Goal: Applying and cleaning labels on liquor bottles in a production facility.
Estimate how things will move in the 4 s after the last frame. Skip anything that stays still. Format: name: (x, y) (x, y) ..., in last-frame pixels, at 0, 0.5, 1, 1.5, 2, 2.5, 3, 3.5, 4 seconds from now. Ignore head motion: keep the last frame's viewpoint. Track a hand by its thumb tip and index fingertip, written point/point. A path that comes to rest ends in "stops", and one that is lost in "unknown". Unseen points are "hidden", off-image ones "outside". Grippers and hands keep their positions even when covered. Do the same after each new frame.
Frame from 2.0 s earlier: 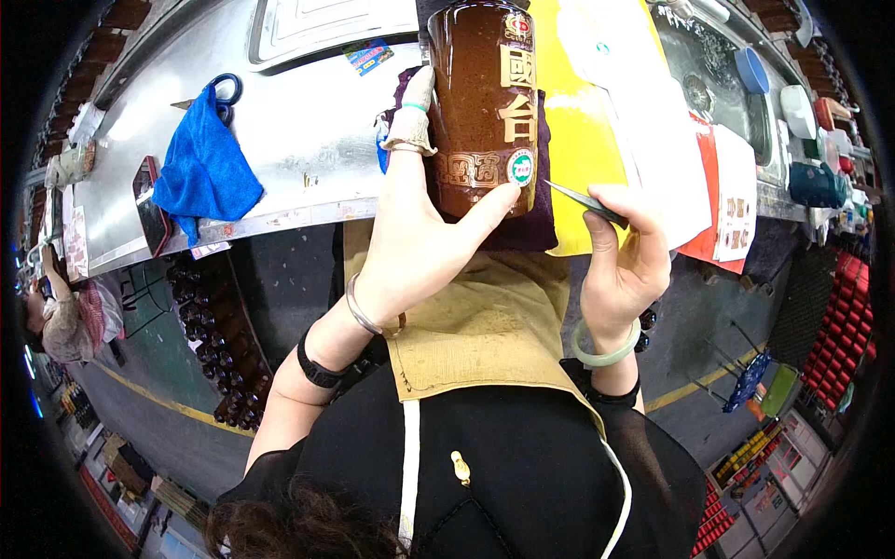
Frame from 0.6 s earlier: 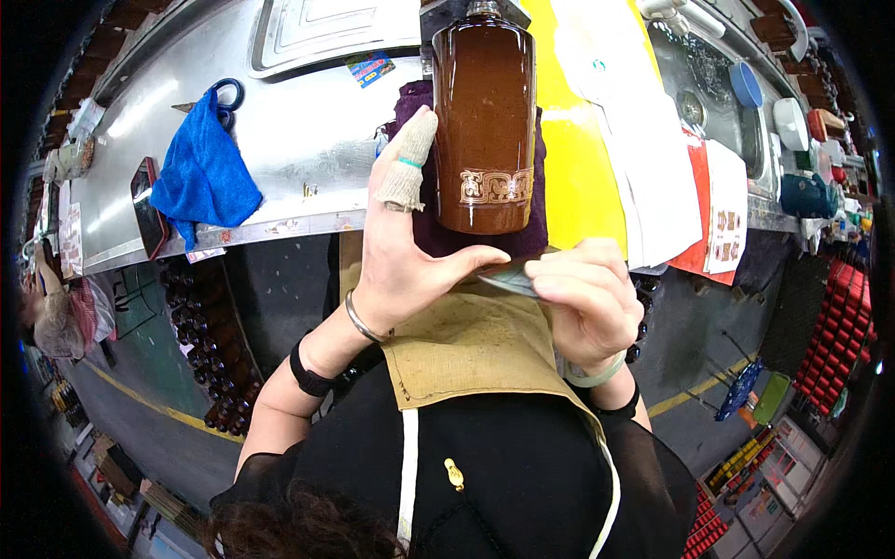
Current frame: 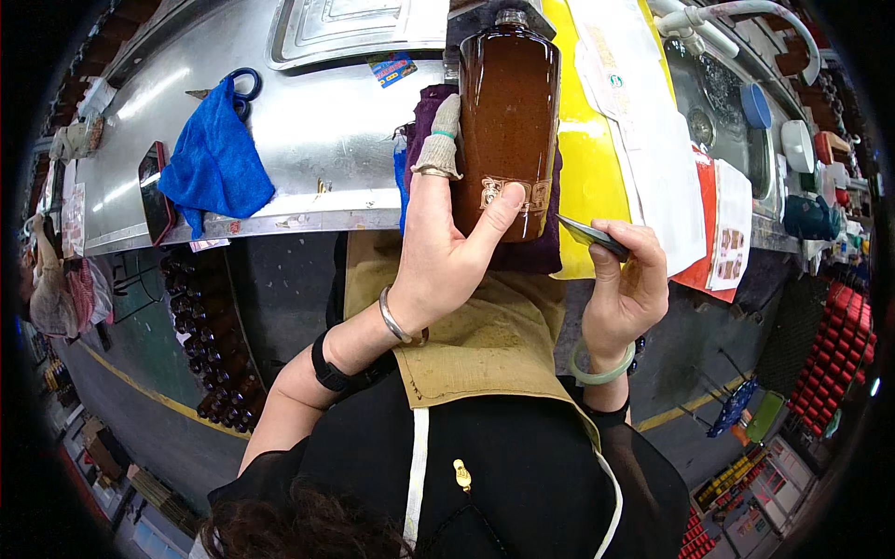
brown glass liquor bottle: (508, 131) (507, 131) (508, 130) (507, 132) (504, 129) (490, 112) (491, 121) (495, 126) (494, 130)
dark green scraper card: (594, 236) (596, 228) (578, 208) (507, 259) (530, 103) (463, 208) (507, 163) (552, 203) (532, 179)
left hand: (515, 194)/(455, 107) (529, 200)/(468, 113) (482, 176)/(458, 109) (470, 217)/(475, 148) (491, 217)/(441, 133) (459, 220)/(438, 151) (471, 215)/(440, 132) (467, 220)/(479, 176) (478, 212)/(440, 129)
right hand: (588, 241)/(606, 227) (592, 235)/(609, 218) (583, 223)/(591, 214) (521, 305)/(498, 284) (536, 158)/(544, 125) (478, 218)/(490, 197) (520, 206)/(516, 193) (542, 217)/(561, 185) (541, 187)/(537, 134)

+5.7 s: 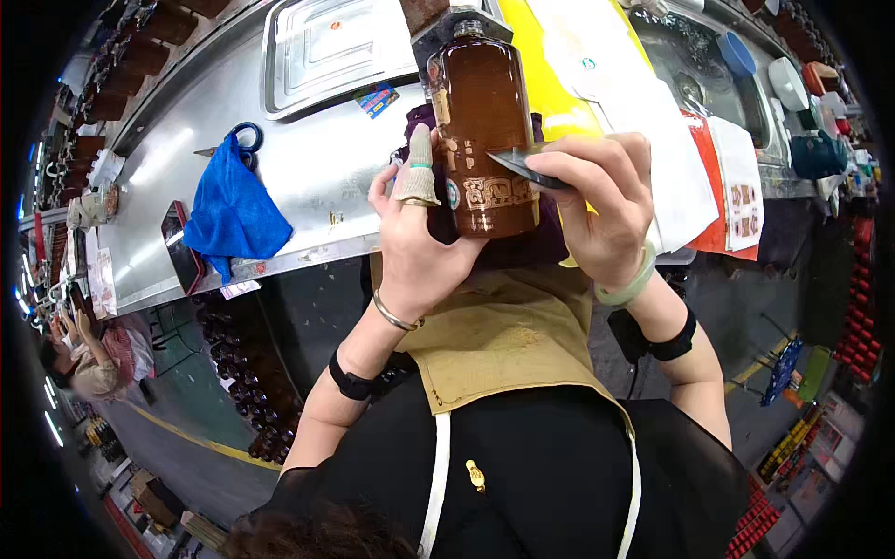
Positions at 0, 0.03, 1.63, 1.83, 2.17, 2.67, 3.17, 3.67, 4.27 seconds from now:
dark green scraper card: (529, 166) (521, 170) (543, 180) (546, 184) (559, 183) (571, 178) (584, 175) (572, 174) (585, 176)
left hand: (473, 214)/(439, 139) (474, 217)/(438, 138) (478, 224)/(472, 171) (478, 227)/(475, 176) (469, 224)/(481, 175) (487, 214)/(534, 189) (468, 218)/(438, 143) (467, 222)/(482, 178) (507, 216)/(460, 136)
right hand: (539, 219)/(512, 203) (531, 235)/(505, 224) (496, 188)/(536, 152) (500, 194)/(534, 158) (516, 187)/(551, 152) (585, 154)/(576, 133) (583, 164)/(592, 147) (577, 160)/(584, 143) (592, 157)/(598, 141)

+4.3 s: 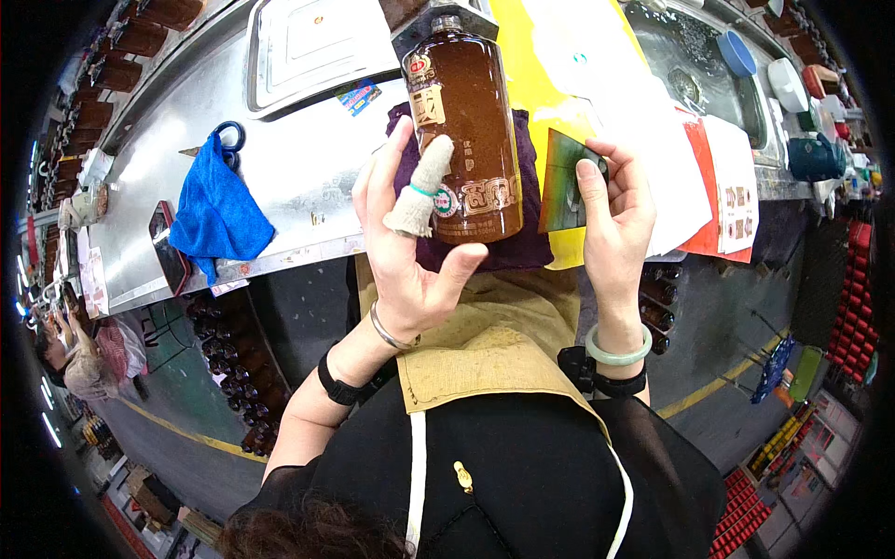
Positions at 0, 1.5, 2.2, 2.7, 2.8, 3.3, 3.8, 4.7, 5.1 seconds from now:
dark green scraper card: (571, 182) (571, 171) (526, 187) (452, 284) (522, 182) (463, 290) (526, 190) (495, 211) (497, 224)
left hand: (487, 226)/(437, 144) (460, 236)/(457, 189) (455, 224)/(421, 150) (441, 231)/(418, 155) (443, 228)/(418, 152) (449, 218)/(419, 148) (454, 218)/(427, 143) (437, 220)/(427, 148) (440, 221)/(427, 153)
right hand: (579, 163)/(585, 145) (572, 187)/(579, 164) (530, 248)/(510, 219) (507, 276)/(484, 257) (529, 231)/(508, 213) (513, 274)/(489, 263) (530, 249)/(510, 223) (510, 258)/(486, 246) (512, 274)/(486, 249)

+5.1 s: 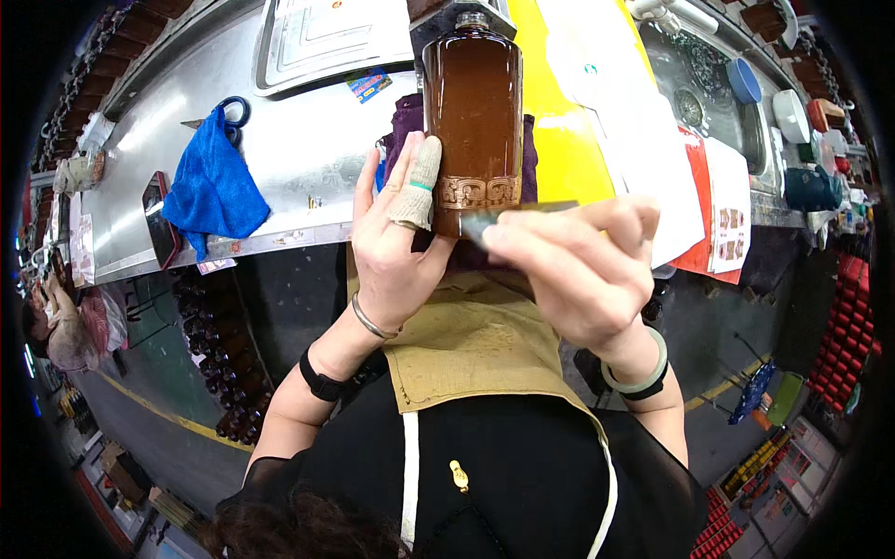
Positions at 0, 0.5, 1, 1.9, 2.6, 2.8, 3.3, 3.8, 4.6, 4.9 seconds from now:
dark green scraper card: (501, 221) (476, 233) (604, 128) (595, 28) hidden hidden hidden (640, 21) (510, 47) (560, 11)
left hand: (440, 215)/(436, 144) (458, 219)/(445, 144) (459, 222)/(495, 194) (474, 217)/(448, 124) (472, 219)/(430, 121) (470, 217)/(419, 121) (475, 220)/(432, 132) (467, 210)/(429, 124) (477, 228)/(407, 136) (499, 173)/(435, 92)
right hand: (510, 273)/(488, 245) (505, 273)/(487, 237) (592, 131)/(607, 106) (562, 19)/(579, 21) outside (463, 2)/outside outside outside (467, 60)/(457, 43) (484, 15)/(492, 11)

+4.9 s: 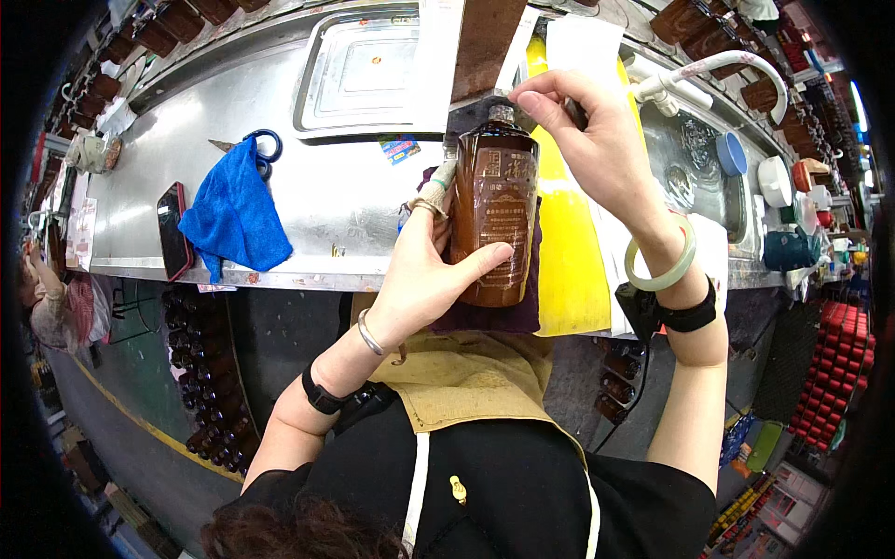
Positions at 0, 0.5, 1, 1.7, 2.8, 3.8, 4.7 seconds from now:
dark green scraper card: (575, 113) (554, 154) (554, 172) (556, 181) stops
left hand: (508, 250)/(457, 169) (497, 256)/(453, 168) (494, 240)/(454, 165) (491, 245)/(451, 172) (507, 283)/(446, 181) (498, 278)/(444, 188) (489, 263)/(438, 185)
right hand: (513, 112)/(518, 105) (501, 142)/(512, 123) (502, 156)/(517, 134) (501, 152)/(519, 126) (505, 162)/(517, 131) (497, 158)/(515, 126) (506, 152)/(517, 124)

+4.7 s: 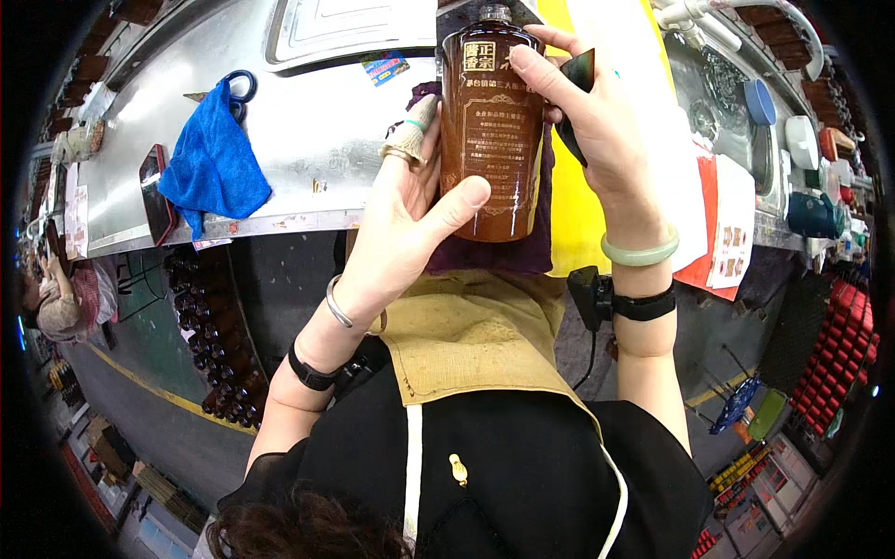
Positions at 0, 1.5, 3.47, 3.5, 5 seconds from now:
dark green scraper card: (576, 92) (577, 92) (595, 65) (594, 51) (573, 96)
left hand: (491, 189)/(431, 101) (497, 214)/(427, 103) (504, 220)/(434, 116) (504, 219)/(434, 116) unknown
right hand: (510, 57)/(524, 32) (506, 66)/(526, 37) (570, 54)/(580, 15) (581, 48)/(590, 5) (547, 64)/(561, 32)

